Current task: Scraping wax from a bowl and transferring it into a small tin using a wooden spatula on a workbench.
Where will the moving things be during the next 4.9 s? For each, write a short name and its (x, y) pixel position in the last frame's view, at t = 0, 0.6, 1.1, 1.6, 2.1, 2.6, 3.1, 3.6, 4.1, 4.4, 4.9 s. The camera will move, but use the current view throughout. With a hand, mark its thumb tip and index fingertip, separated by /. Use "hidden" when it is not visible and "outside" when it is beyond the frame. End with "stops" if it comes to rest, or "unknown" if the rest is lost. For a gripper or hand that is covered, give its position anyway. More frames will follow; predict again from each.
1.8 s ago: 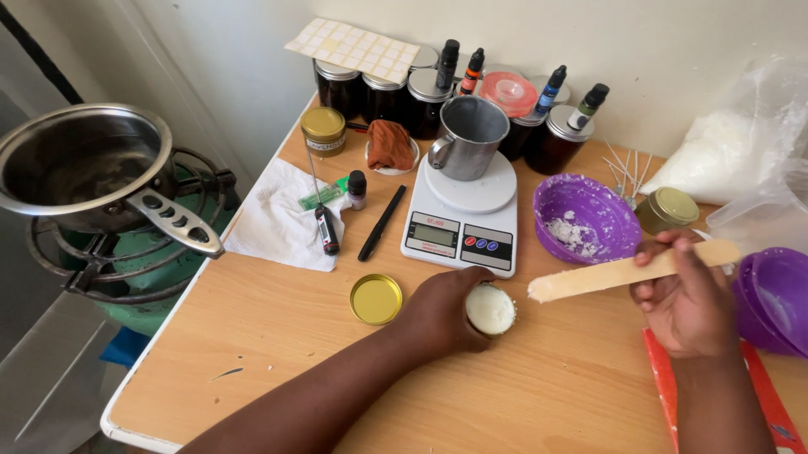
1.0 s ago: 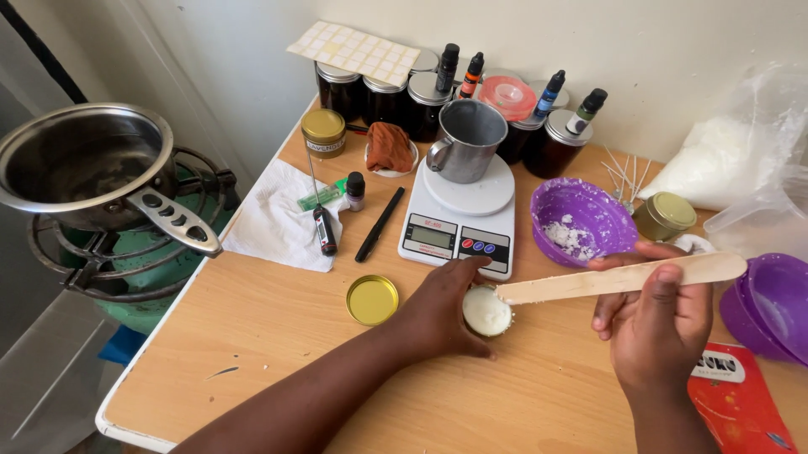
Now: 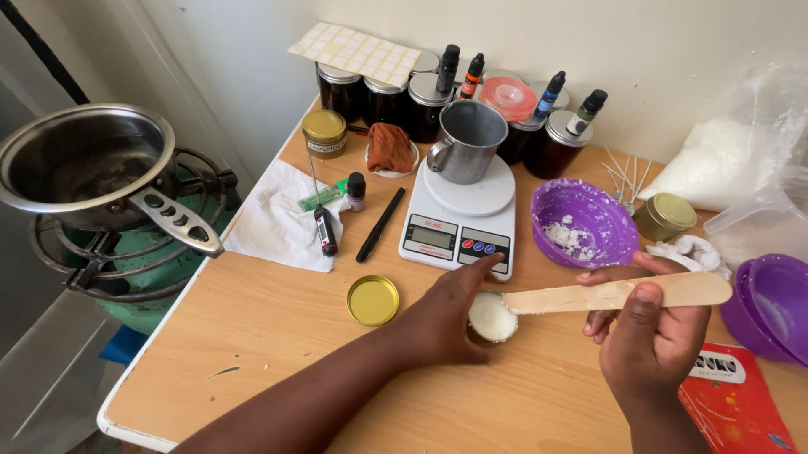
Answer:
wooden spatula: (616, 295) (614, 282) (584, 280) (573, 285) (595, 282) (581, 288) (567, 299) (589, 291) (602, 281) (582, 281) (577, 285)
left hand: (492, 361)/(500, 255) (491, 345)/(495, 267) (491, 345)/(496, 269) (480, 347)/(499, 266) (492, 352)/(499, 271) (483, 350)/(494, 274) (486, 353)/(494, 277) (488, 360)/(497, 266) (493, 347)/(502, 273) (487, 350)/(499, 270) (480, 351)/(496, 267)
right hand: (647, 288)/(641, 265) (643, 266)/(646, 262) (621, 259)/(611, 260) (618, 262)/(607, 257) (621, 258)/(616, 252) (612, 267)/(613, 257) (597, 279)/(602, 272) (624, 272)/(625, 264) (634, 266)/(627, 265) (615, 262)/(602, 263) (618, 265)/(604, 264)

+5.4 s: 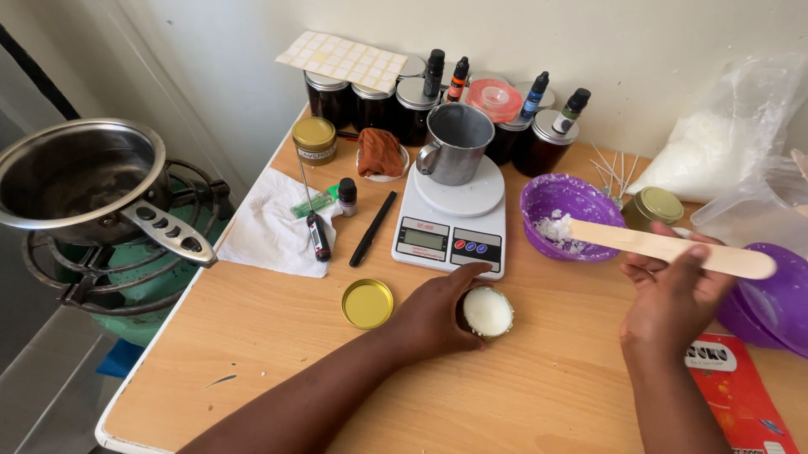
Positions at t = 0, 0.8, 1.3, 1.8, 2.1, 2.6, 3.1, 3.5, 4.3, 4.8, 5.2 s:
wooden spatula: (669, 248) (675, 248) (604, 275) (594, 275) (570, 274) (585, 274) (578, 276) (575, 275) (590, 271) (593, 273) (603, 269)
small open gold tin of white wax: (486, 313) (486, 314) (485, 309) (485, 309) (485, 307) (484, 311) (484, 311) (484, 311) (484, 311) (484, 311) (478, 298)
white paper towel: (275, 226) (275, 226) (275, 226) (275, 226) (275, 226) (275, 226) (276, 211) (296, 224) (417, 372) (457, 425) (457, 425)
left hand: (482, 348)/(491, 269) (480, 348)/(490, 269) (487, 344)/(491, 271) (486, 346)/(489, 268) (480, 345)/(489, 268) (480, 339)/(491, 258) (293, 254)/(286, 237) (308, 231)/(292, 223) (387, 332)/(393, 330) (485, 356)/(462, 253) (490, 330)/(470, 249)
right hand: (699, 247)/(695, 239) (707, 250)/(700, 241) (641, 261)/(637, 254) (620, 258)/(628, 254) (604, 258)/(603, 249) (622, 257)/(618, 249) (613, 258)/(611, 250) (612, 256)/(608, 250) (631, 253)/(626, 254) (633, 254)/(629, 256) (648, 253)/(641, 249)

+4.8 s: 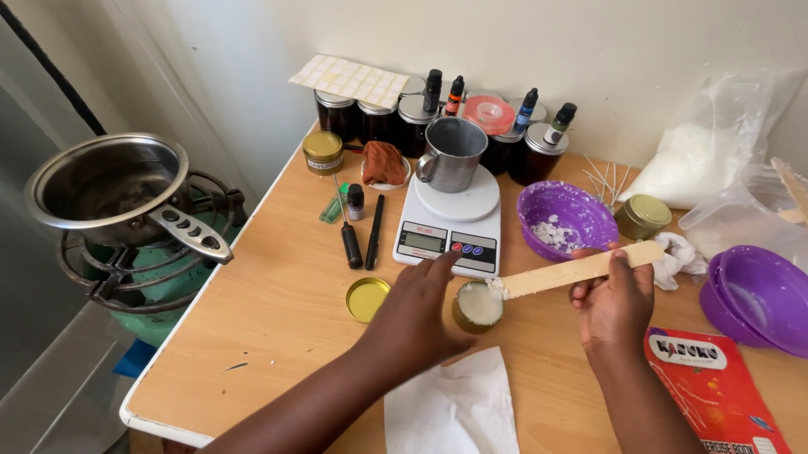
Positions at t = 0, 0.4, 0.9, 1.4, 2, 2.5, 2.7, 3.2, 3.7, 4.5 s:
wooden spatula: (579, 270) (589, 266) (602, 264) (603, 265) (599, 271) (571, 282) (591, 284) (583, 288) (569, 284) (571, 275)
small open gold tin of white wax: (478, 306) (471, 293) (476, 396) (475, 301) (486, 311) stops
white paper towel: (451, 410) (451, 410) (471, 394) (470, 335) stops
left hand: (477, 345)/(455, 250) (481, 320)/(463, 246) (468, 440)/(481, 338) (471, 330)/(477, 251) (486, 340)/(474, 247) (479, 337)/(470, 243) (483, 334)/(474, 243) (488, 343)/(473, 239) (486, 338)/(473, 239) (480, 337)/(471, 239)
right hand: (616, 251)/(613, 254) (629, 250)/(623, 247) (643, 248)/(638, 247) (644, 251)/(639, 247) (630, 252)/(631, 248) (594, 276)/(590, 266) (616, 276)/(618, 267) (598, 292)/(601, 278) (589, 288)/(569, 280) (604, 260)/(582, 268)

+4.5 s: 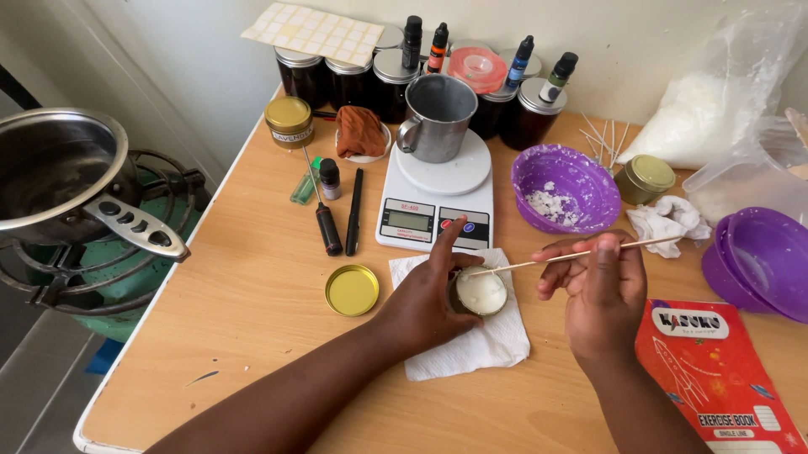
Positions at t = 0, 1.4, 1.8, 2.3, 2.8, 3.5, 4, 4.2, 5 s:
wooden spatula: (574, 256) (611, 252) (605, 254) (602, 253) (576, 265) (593, 255) (575, 257) (568, 253) (607, 267)
left hand: (475, 327)/(462, 219) (489, 331)/(480, 224) (485, 329)/(471, 221) (483, 326)/(481, 229) (483, 327)/(466, 217) (481, 322)/(466, 217) (478, 318)/(465, 214) (481, 314)/(470, 217) (474, 313)/(485, 228)
right hand: (613, 239)/(587, 247) (652, 238)/(644, 224) (647, 241)/(640, 227) (639, 244)/(634, 230) (607, 271)/(585, 262) (633, 257)/(603, 253) (619, 245)/(592, 253) (619, 236)/(588, 247) (653, 261)/(624, 263)

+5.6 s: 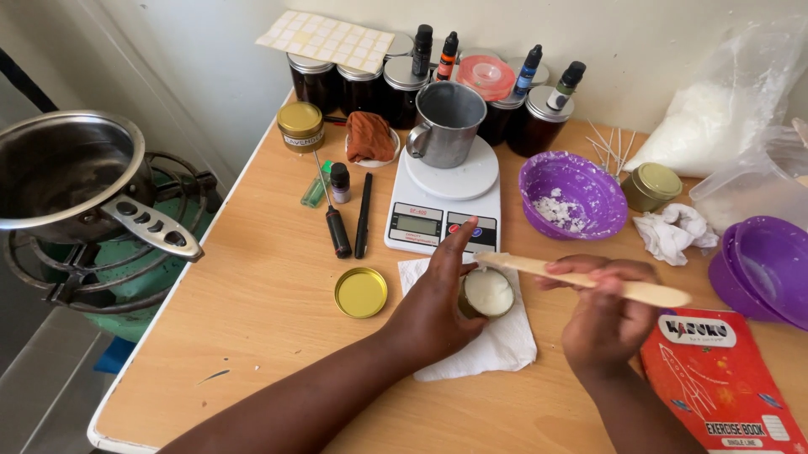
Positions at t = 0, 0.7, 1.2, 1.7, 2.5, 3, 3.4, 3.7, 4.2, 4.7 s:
wooden spatula: (585, 279) (649, 268) (616, 263) (597, 273) (594, 281) (579, 292) (580, 292) stops
small open gold tin of white wax: (486, 293) (485, 293) (485, 294) (485, 314) (475, 328) (468, 331) stops
left hand: (487, 319)/(474, 220) (484, 321)/(483, 222) (491, 331)/(481, 225) (500, 347)/(480, 213) (471, 373)/(502, 247) (473, 286)/(499, 256) (474, 269)/(502, 257) (470, 259)/(490, 252) (483, 292)/(501, 275) (537, 204)/(539, 177)
right hand: (611, 282)/(601, 279) (721, 264)/(672, 266) (656, 248)/(628, 257) (637, 255)/(610, 264) (641, 264)/(606, 271) (617, 276)/(586, 280) (618, 275)/(587, 280) (621, 276)/(587, 278) stops

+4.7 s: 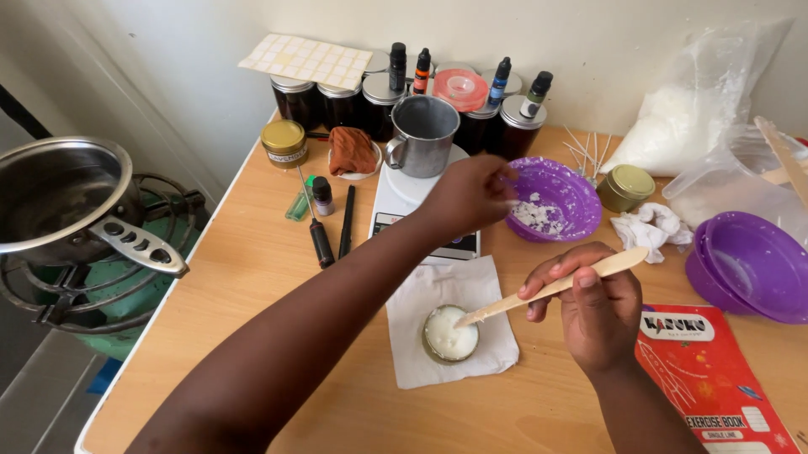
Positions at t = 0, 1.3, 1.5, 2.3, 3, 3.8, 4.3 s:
wooden spatula: (552, 286) (569, 269) (574, 270) (543, 287) (566, 263) (536, 255) (553, 276)
small open gold tin of white wax: (449, 334) (467, 300) (467, 300) (463, 296) stops
left hand: (510, 207)/(511, 181) (451, 333)/(468, 247) (472, 345)/(457, 240) (459, 331)/(447, 224) (458, 332)/(444, 223) (447, 327)/(440, 225) (449, 329)/(437, 225)
right hand: (587, 271)/(559, 276) (592, 250)/(583, 254) (599, 250)/(605, 246) (557, 287)/(540, 284) (590, 251)/(592, 247) (581, 230)/(565, 229) (576, 276)/(565, 261)

